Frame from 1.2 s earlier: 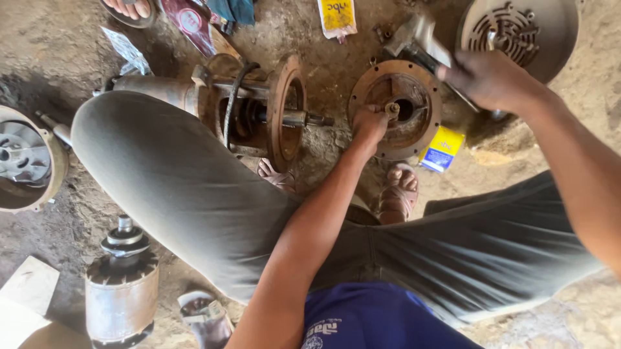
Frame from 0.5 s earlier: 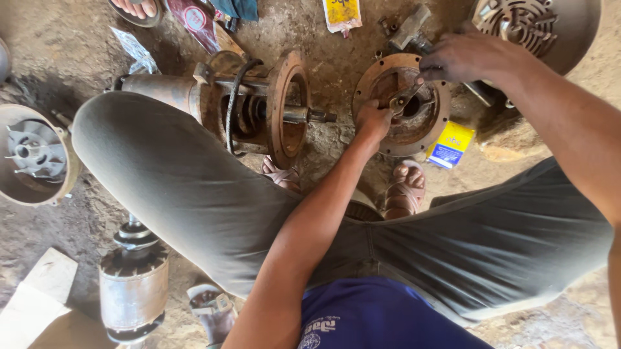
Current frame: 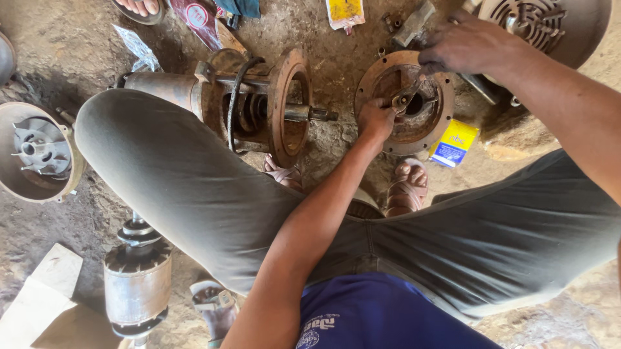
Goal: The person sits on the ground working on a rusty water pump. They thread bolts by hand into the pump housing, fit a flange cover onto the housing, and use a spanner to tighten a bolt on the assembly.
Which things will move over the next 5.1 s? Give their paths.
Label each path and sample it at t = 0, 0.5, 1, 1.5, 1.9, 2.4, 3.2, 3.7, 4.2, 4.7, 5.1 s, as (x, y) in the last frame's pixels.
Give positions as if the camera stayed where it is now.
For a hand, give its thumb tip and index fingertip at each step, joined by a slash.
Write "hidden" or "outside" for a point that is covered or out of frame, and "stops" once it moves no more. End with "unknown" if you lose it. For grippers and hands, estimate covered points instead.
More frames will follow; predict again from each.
steel ring spanner: (437, 64) (453, 78) (431, 91) (454, 92) (449, 92) (446, 77) (412, 100) (444, 88) (456, 80) (434, 79) (428, 72)
right hand: (413, 86)/(413, 65) (431, 80)/(432, 78) (436, 104)/(422, 73) (441, 97)/(439, 83) (445, 94)/(437, 86) (452, 87)/(437, 67) (437, 123)/(408, 70) (463, 30)/(421, 50) (437, 84)/(447, 75) (417, 89)/(422, 72) (412, 86)/(419, 68)

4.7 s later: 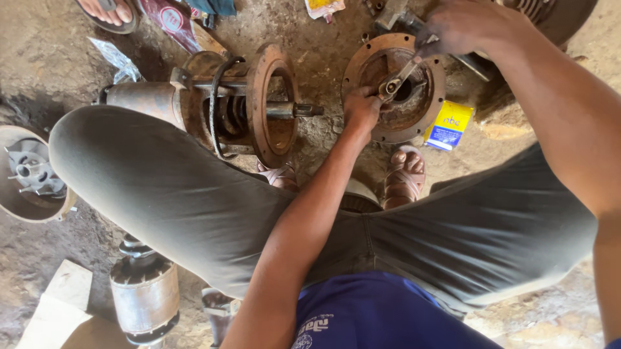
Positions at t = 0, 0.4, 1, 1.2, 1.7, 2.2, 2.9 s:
steel ring spanner: (419, 56) (413, 50) (439, 59) (440, 67) (438, 78) (447, 85) (441, 86)
left hand: (385, 93)/(390, 92) (389, 90)/(390, 95) (390, 84)/(390, 90) (389, 84)/(390, 88) (391, 101)/(386, 112) (393, 94)/(385, 112) (391, 92)/(385, 106)
right hand: (401, 69)/(406, 51) (396, 66)/(403, 46) (435, 58)/(447, 32) (448, 68)/(455, 45) (439, 85)/(469, 71) (440, 95)/(482, 97) (435, 96)/(466, 97)

